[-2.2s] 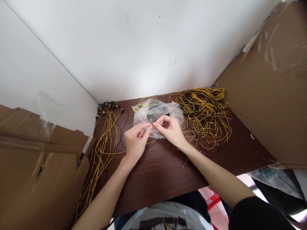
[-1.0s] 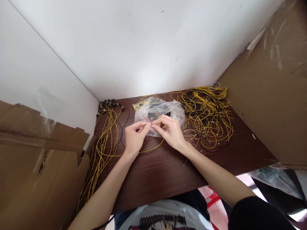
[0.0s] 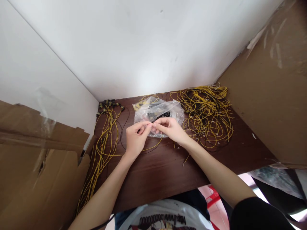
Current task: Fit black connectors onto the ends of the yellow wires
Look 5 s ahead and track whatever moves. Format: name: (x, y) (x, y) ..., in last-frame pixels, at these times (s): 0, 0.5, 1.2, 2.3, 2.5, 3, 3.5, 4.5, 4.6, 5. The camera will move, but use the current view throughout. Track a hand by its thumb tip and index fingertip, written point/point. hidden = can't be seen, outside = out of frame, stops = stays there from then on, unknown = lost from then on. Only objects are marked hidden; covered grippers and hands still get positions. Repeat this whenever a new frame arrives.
left hand: (151, 125)/(152, 125) (152, 126)/(153, 126) (143, 129)/(144, 125) (153, 125)/(152, 121) (154, 126)/(154, 122) (155, 126)/(153, 120) (154, 126)/(153, 122) (154, 128)/(155, 125) (154, 128)/(156, 125) (154, 127)/(154, 122)
right hand: (152, 126)/(152, 129) (154, 123)/(154, 128) (155, 121)/(158, 125) (155, 120)/(158, 125) (155, 122)/(157, 125) (157, 122)/(158, 126) (158, 122)/(159, 127) (156, 125)/(159, 129) (156, 125)/(158, 129) (155, 123)/(157, 126)

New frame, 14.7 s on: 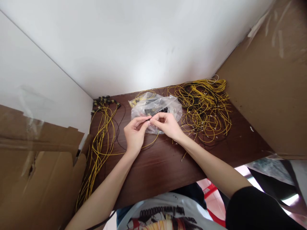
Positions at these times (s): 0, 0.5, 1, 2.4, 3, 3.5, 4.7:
left hand: (150, 122)/(150, 118) (148, 120)/(146, 117) (149, 120)/(147, 117) (145, 119)/(143, 115) (146, 119)/(145, 115) (148, 120)/(148, 117) (148, 121)/(149, 117)

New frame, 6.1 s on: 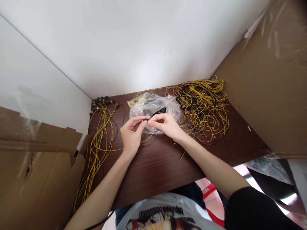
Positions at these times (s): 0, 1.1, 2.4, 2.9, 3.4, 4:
yellow and black wire lead: (143, 141) (144, 139) (141, 139) (144, 147) stops

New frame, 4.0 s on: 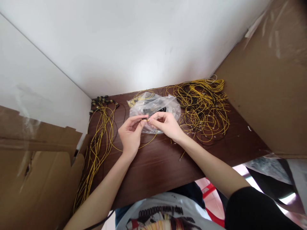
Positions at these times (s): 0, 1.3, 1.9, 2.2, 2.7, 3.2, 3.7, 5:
small black connector: (144, 119) (146, 120) (145, 119) (143, 118) (145, 117) (149, 119) (153, 120) (149, 119)
yellow and black wire lead: (144, 146) (144, 145) (144, 145) (143, 145) (143, 149) (141, 152) (140, 150) (141, 135)
left hand: (146, 121)/(145, 117) (148, 121)/(147, 118) (147, 121)/(146, 118) (145, 120)/(144, 116) (147, 121)/(145, 113) (153, 124)/(151, 119) (155, 125)/(154, 122) (150, 123)/(149, 121)
right hand: (148, 120)/(150, 124) (147, 121)/(150, 125) (147, 120)/(150, 124) (148, 120)/(151, 124) (148, 121)/(148, 114) (150, 118)/(152, 124) (155, 112)/(159, 120) (152, 118)/(150, 116)

